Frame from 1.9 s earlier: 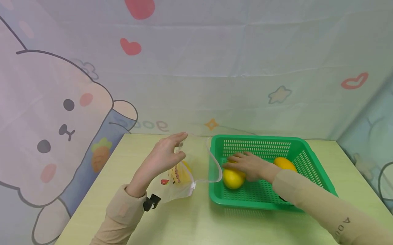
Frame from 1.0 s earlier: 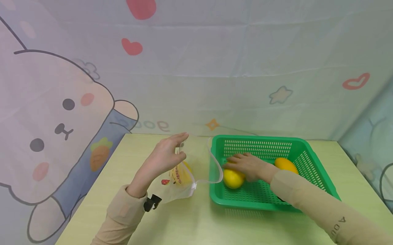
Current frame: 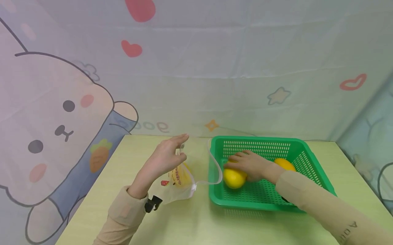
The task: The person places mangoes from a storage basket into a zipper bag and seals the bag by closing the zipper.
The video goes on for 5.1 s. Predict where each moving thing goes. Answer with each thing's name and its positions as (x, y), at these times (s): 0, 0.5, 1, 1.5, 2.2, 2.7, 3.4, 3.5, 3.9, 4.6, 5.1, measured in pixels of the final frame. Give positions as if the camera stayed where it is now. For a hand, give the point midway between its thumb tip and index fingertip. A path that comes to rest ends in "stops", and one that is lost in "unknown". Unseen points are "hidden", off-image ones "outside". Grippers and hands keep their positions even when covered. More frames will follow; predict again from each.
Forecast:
large yellow mango: (235, 176) (235, 176) (236, 175) (238, 174) (237, 176) (236, 178) (230, 177) (228, 176) (223, 176) (213, 176) (211, 172)
right hand: (231, 169) (231, 171) (233, 171) (235, 170) (233, 172) (232, 175) (225, 176) (225, 176) unknown

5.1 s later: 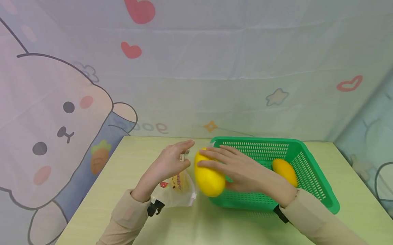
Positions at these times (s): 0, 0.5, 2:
large yellow mango: (210, 173) (207, 170) (194, 173)
right hand: (207, 172) (202, 168) (221, 168)

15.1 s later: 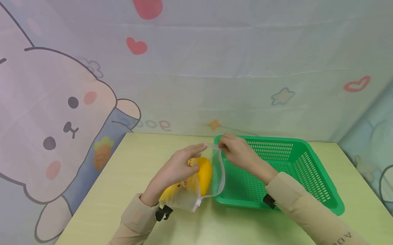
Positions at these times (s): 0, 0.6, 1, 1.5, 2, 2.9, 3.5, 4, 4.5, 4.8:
clear printed zipper bag: (190, 180) (190, 179) (190, 177) (189, 176) (188, 175) (186, 167) (184, 168) (181, 171) (178, 172) (177, 172)
orange-yellow mango: (204, 176) (204, 176) (204, 176) (204, 176) (204, 176) (196, 168) (193, 170) (187, 175) (183, 179) (180, 179)
golden yellow mango: (170, 189) (170, 189) (170, 189) (170, 189) (170, 189) (167, 168) (167, 167) (161, 166) (159, 166) (158, 166)
left hand: (201, 154) (197, 161) (197, 177) (201, 196) (188, 196) (168, 178) (156, 169) (148, 167) (142, 165) (139, 163)
right hand: (218, 147) (218, 147) (219, 146) (219, 145) (219, 145) (223, 146) (222, 155) (214, 164) (210, 171) (209, 175)

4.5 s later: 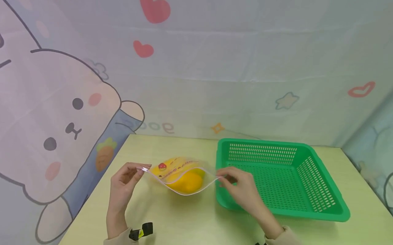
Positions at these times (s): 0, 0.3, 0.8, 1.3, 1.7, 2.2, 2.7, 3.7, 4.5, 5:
clear printed zipper bag: (182, 175) (181, 175) (178, 174) (178, 176) (180, 178) (183, 177) (181, 178) (180, 182) (182, 184) (184, 184)
orange-yellow mango: (187, 182) (185, 181) (182, 182) (182, 182) (183, 185) (186, 184) (186, 185) (185, 189) stops
left hand: (146, 167) (143, 165) (138, 162) (138, 162) (140, 161) (145, 159) (145, 159) (149, 158) stops
right hand: (214, 174) (213, 178) (213, 181) (215, 180) (217, 179) (220, 178) (206, 174) (167, 161) (152, 162) (153, 162)

